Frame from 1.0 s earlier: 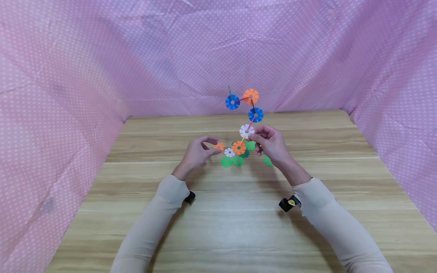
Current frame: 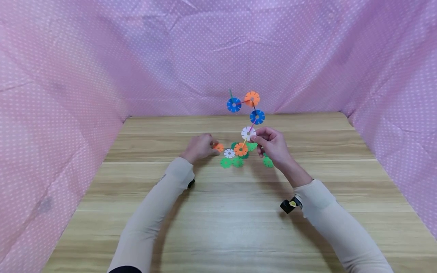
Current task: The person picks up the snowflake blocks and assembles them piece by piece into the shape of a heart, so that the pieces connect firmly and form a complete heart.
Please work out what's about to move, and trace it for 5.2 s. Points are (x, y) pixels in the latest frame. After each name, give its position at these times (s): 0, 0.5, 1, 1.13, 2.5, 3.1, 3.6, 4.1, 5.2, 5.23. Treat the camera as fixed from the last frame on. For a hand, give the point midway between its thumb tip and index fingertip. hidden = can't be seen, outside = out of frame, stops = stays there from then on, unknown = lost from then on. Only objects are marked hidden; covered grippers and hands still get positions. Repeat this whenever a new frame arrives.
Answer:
orange snowflake block: (218, 147) (218, 147) (212, 148) (213, 149) (232, 148) (234, 150) stops
left hand: (217, 149) (217, 148) (210, 147) (210, 148) (229, 153) (232, 155) stops

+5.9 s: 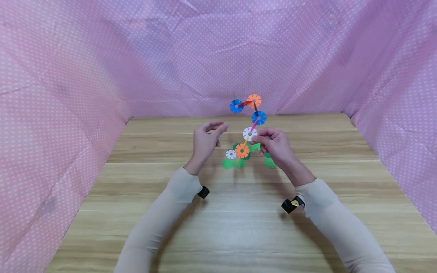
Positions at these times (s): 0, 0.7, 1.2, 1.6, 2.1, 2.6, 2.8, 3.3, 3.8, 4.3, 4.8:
multicolored chain of snowflake blocks: (259, 118) (258, 120) (258, 120) (256, 115) (253, 119) (256, 121) (257, 121) (237, 113) (207, 109) (190, 113) (189, 118)
orange snowflake block: (239, 159) (242, 164) (245, 164) (247, 160) (244, 152) hidden hidden hidden (193, 140) (183, 148) (187, 154)
left hand: (225, 124) (230, 113) (230, 113) (228, 113) (238, 125) (246, 133) (247, 133) (240, 130) (222, 124) (211, 123) (211, 124)
right hand: (253, 136) (254, 140) (255, 140) (254, 135) (252, 132) (251, 128) (250, 129) (258, 132) (265, 142) (272, 161) (272, 162)

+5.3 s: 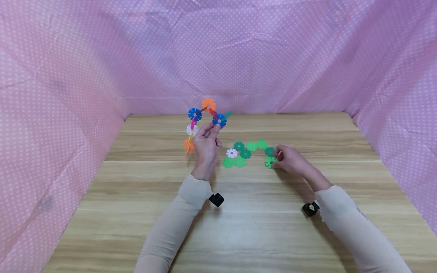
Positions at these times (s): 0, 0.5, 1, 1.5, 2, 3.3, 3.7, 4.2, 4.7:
multicolored chain of snowflake blocks: (195, 114) (200, 126) (207, 125) (209, 125) (211, 125) (208, 128) (209, 124) (204, 125) (200, 124)
orange snowflake block: (188, 151) (200, 159) (206, 164) (208, 162) (207, 161) (205, 162) (202, 161) hidden hidden
light green snowflake block: (271, 162) (260, 138) (256, 114) (251, 112) (251, 113) (245, 119) (248, 119) (243, 118) (239, 117)
left hand: (216, 123) (223, 126) (230, 129) (233, 128) (233, 128) (231, 131) (231, 130) (227, 130) (224, 129)
right hand: (273, 162) (263, 137) (259, 113) (255, 113) (253, 113) (248, 118) (251, 119) (262, 129) (271, 148)

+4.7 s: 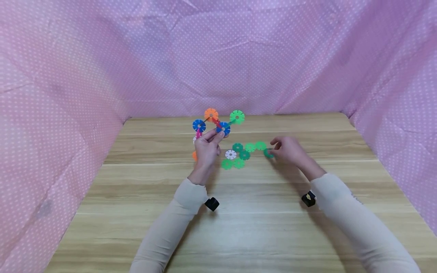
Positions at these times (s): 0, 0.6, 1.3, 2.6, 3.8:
light green snowflake block: (237, 118) (235, 119) (238, 120) (241, 121) (245, 126)
dark green snowflake block: (268, 153) (268, 153) (267, 156) (248, 130) (250, 136)
left hand: (222, 130) (219, 132) (222, 133) (227, 134) (228, 137)
right hand: (269, 148) (269, 154) (270, 153) (250, 130) (244, 134)

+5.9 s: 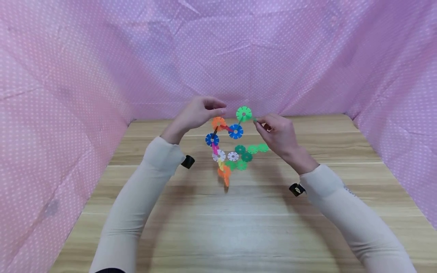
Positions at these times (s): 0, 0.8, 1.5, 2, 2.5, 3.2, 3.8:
multicolored chain of snowflake blocks: (212, 140) (206, 142) (203, 140) (204, 141) (204, 141) (206, 140) (209, 143)
orange snowflake block: (227, 180) (222, 178) (218, 177) (216, 179) (216, 180) (219, 178) (223, 180)
light green snowflake block: (244, 114) (237, 116) (234, 117) (236, 119) (237, 120) (238, 118) (241, 119)
dark green snowflake block: (252, 119) (245, 121) (242, 122) (245, 125) (245, 126) (247, 125) (249, 126)
light green snowflake block: (264, 148) (264, 148) (264, 148) (263, 149) (263, 139) (257, 130) (256, 128)
left hand: (225, 109) (235, 115) (232, 115) (235, 117) (236, 118) stops
right hand: (255, 123) (255, 131) (264, 148) (265, 150) (265, 140) (259, 133) (259, 131)

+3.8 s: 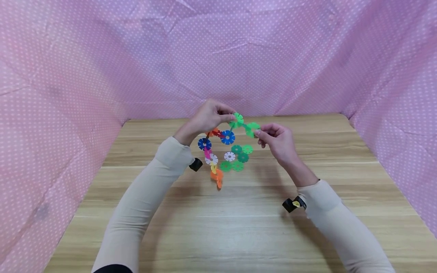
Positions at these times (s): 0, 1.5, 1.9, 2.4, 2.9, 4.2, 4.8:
multicolored chain of snowflake blocks: (205, 144) (198, 137) (195, 128) (193, 117) (196, 118) (198, 119) (196, 112)
orange snowflake block: (219, 182) (200, 172) (196, 165) (190, 156) (193, 157) (194, 158) (187, 152)
light green snowflake block: (237, 120) (234, 122) (232, 119) (233, 112) (235, 112) (236, 113) (235, 109)
dark green snowflake block: (246, 127) (240, 130) (239, 127) (238, 120) stops
light green snowflake block: (253, 130) (246, 137) (244, 133) (242, 128) (245, 129) (246, 130) (243, 128)
light green snowflake block: (226, 166) (226, 166) (226, 166) (226, 166) (227, 165) (233, 150) (236, 138)
left hand: (235, 118) (234, 117) (242, 144) (229, 165) (227, 165) (229, 152) (232, 142)
right hand: (256, 132) (250, 138) (247, 133) (246, 129) stops

